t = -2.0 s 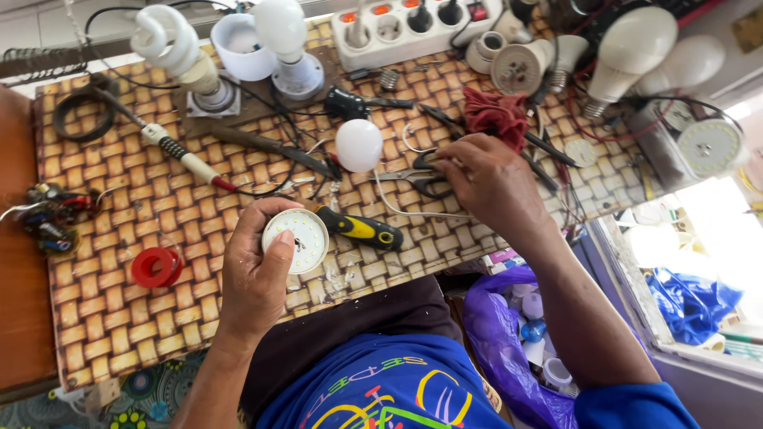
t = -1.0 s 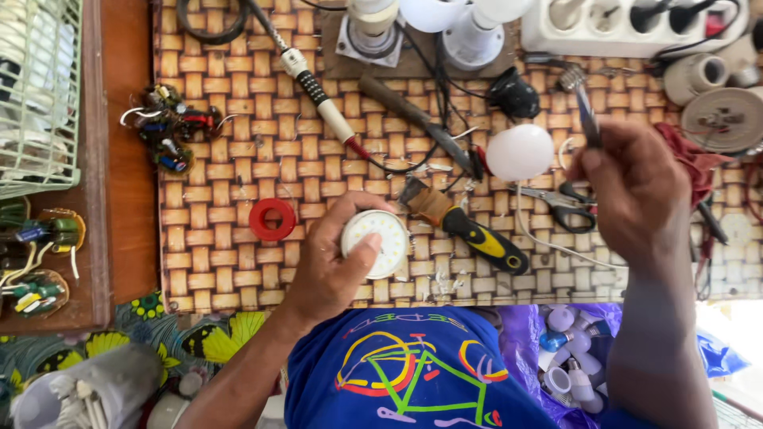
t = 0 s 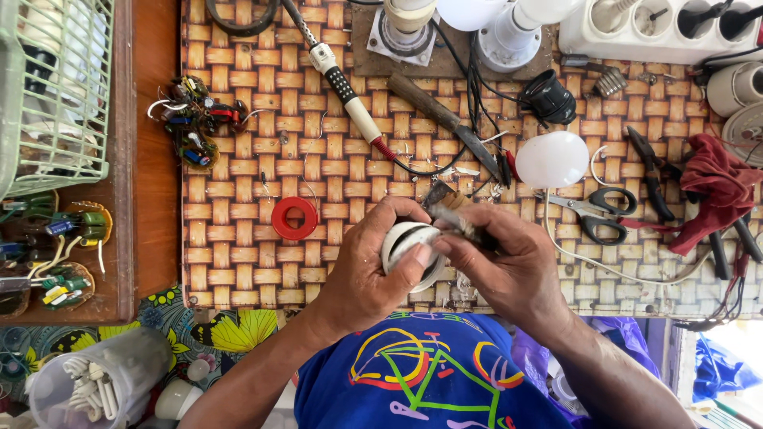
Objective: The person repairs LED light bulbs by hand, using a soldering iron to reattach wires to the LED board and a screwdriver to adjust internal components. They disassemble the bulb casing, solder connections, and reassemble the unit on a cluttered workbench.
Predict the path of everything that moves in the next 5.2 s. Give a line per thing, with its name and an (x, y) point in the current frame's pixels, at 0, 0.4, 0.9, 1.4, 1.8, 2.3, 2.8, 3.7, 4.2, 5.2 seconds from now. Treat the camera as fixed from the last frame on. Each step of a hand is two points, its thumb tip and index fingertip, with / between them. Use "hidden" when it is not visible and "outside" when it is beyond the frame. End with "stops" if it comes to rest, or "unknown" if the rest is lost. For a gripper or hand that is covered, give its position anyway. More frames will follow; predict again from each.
white LED bulb body with round board: (414, 254) (416, 246) (418, 235) (421, 231) (421, 225) (423, 223) (424, 224) (399, 220) (418, 221) (403, 233)
metal tweezers with dark grip: (463, 224) (471, 223) (465, 214) (468, 212) (473, 210) (478, 207) (466, 222) (463, 212) (492, 180) (464, 218)
left hand: (423, 252)/(427, 225) (430, 287)/(425, 212) (446, 270)/(417, 190) (447, 248)/(422, 195) (445, 247)/(424, 192) (446, 242)/(429, 192) (441, 229)/(431, 189) (411, 217)/(406, 186) (429, 220)/(416, 186) (412, 226)/(416, 208)
right hand: (436, 239)/(442, 224) (447, 233)/(455, 229) (453, 228)/(461, 219) (450, 222)/(455, 212) (450, 219)/(455, 211) (454, 214)/(459, 208) (447, 222)/(460, 214) (459, 214)/(456, 196) (488, 208)/(472, 205) (462, 314)/(445, 193)

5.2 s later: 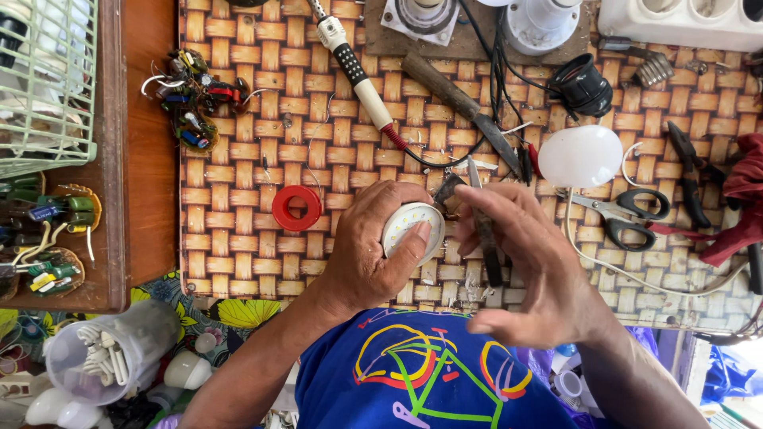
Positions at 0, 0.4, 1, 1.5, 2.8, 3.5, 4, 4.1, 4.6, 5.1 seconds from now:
metal tweezers with dark grip: (483, 224) (446, 222) (441, 213) (436, 209) stops
left hand: (423, 226)/(428, 206) (421, 225)/(427, 203) (425, 224)/(432, 201) (426, 224)/(443, 200) stops
right hand: (474, 331)/(461, 192) (464, 227)/(453, 212) (451, 220)/(448, 211) (454, 214)/(449, 217) (454, 215)/(453, 212) (457, 211)/(454, 218) (455, 214)/(453, 223) stops

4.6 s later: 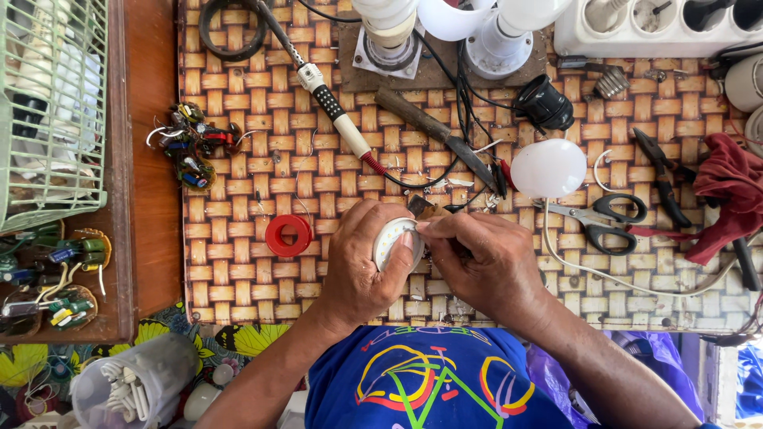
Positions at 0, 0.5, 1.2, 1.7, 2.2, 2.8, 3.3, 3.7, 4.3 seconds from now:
white LED bulb body with round board: (397, 245) (399, 245) (397, 246) (398, 245) (396, 246) (398, 245) (385, 251) (233, 260) (193, 243)
metal tweezers with dark grip: (414, 228) (416, 227) (415, 230) (445, 238) (445, 237) (444, 236) (475, 224) (437, 216) (435, 200)
short thin wire piece: (312, 141) (312, 141) (312, 141) (312, 141) (312, 141) (312, 141) (303, 152) (296, 160) (286, 172)
left hand: (404, 238)/(413, 216) (406, 237)/(414, 217) (404, 238)/(415, 218) (405, 237)/(413, 217) (403, 236)/(413, 218) (404, 236)/(414, 216) (392, 242)/(403, 220) (228, 253)/(233, 215) (185, 232)/(171, 203)
right hand: (431, 230)/(433, 241) (432, 233)/(433, 240) (433, 233)/(432, 242) (433, 231)/(432, 238) (430, 233)/(427, 240) (434, 231)/(429, 235) (453, 215)/(440, 200) (409, 199)/(398, 189) (286, 179)/(302, 168)

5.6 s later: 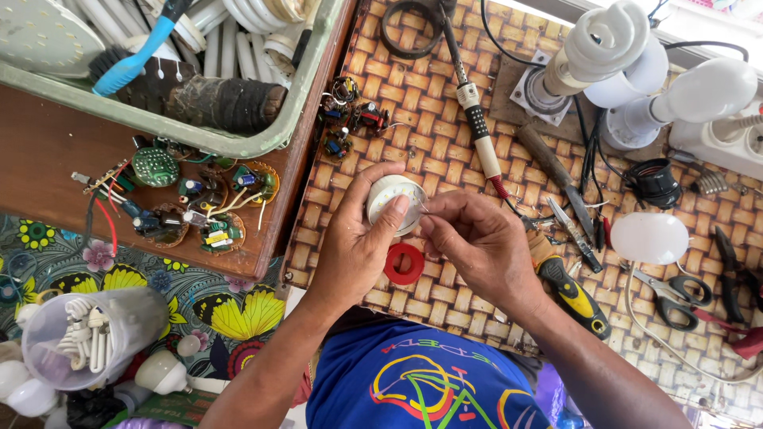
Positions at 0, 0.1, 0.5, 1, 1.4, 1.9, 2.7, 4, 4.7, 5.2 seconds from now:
white LED bulb body with round board: (396, 204) (397, 204) (403, 202) (408, 205) (410, 206) (410, 205) (410, 203) (419, 181) (413, 176) (412, 182)
soldering iron with white and black handle: (476, 122) (476, 122) (476, 122) (476, 122) (476, 122) (476, 122) (476, 122) (475, 116) (548, 217) (544, 235)
short thin wire piece: (423, 207) (426, 206) (425, 210) (421, 210) (424, 208) (422, 208) (421, 206) hidden hidden (425, 188)
left hand: (401, 200)/(400, 171) (405, 200)/(401, 169) (409, 201)/(405, 166) (410, 202)/(417, 168) (418, 206)/(417, 167) (410, 202)/(411, 168) (411, 202)/(412, 169) (425, 176)/(428, 147) (415, 171)/(422, 147) (415, 181)/(426, 154)
right hand: (423, 220)/(423, 209) (430, 217)/(427, 207) (427, 213)/(433, 202) (426, 217)/(428, 208) (429, 217)/(429, 209) (428, 213)/(428, 206) (430, 213)/(430, 206) (468, 134)/(488, 109) (528, 217)/(545, 201) (522, 232)/(540, 221)

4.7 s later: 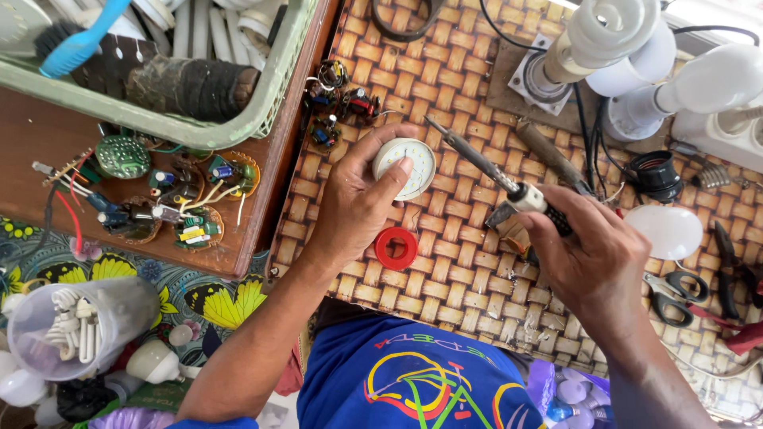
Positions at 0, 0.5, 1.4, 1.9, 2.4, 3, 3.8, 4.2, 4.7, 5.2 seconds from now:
soldering iron with white and black handle: (546, 212) (538, 231) (532, 228) stops
left hand: (406, 163)/(415, 136) (406, 173)/(418, 144) stops
right hand: (525, 212)/(544, 195) (519, 227)/(537, 216) (508, 226)/(527, 212) stops

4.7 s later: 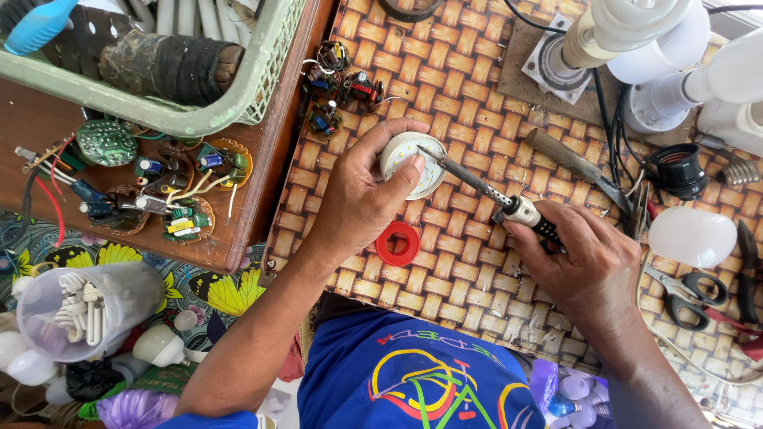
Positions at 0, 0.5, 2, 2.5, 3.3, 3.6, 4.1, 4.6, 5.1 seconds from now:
white LED bulb body with round board: (412, 164) (414, 164) (416, 165) (429, 173) (426, 170) (428, 168) (429, 167) (423, 169) (425, 172)
soldering iron with white and black handle: (540, 225) (542, 225) (546, 226) (547, 220) (478, 196) (479, 194) (477, 194) (546, 201) (572, 226)
short thin wire piece: (426, 173) (427, 173) (428, 180) (436, 211) (437, 209) (435, 203) (437, 207) (430, 208) (433, 213)
left hand: (418, 163)/(428, 135) (420, 164)/(426, 135) (422, 163)/(429, 137) (436, 175)/(439, 138) (440, 171)/(437, 138) (442, 168)/(439, 137) (442, 172)/(440, 137) (429, 169)/(432, 136) (435, 173)/(440, 145)
right hand: (515, 219)/(536, 210) (517, 220)/(536, 209) (517, 222)/(543, 209) (510, 220)/(529, 205) (447, 194)/(466, 188) (452, 193)/(464, 192) (444, 196)/(461, 194) (522, 200)/(532, 178) (536, 220)/(568, 209)

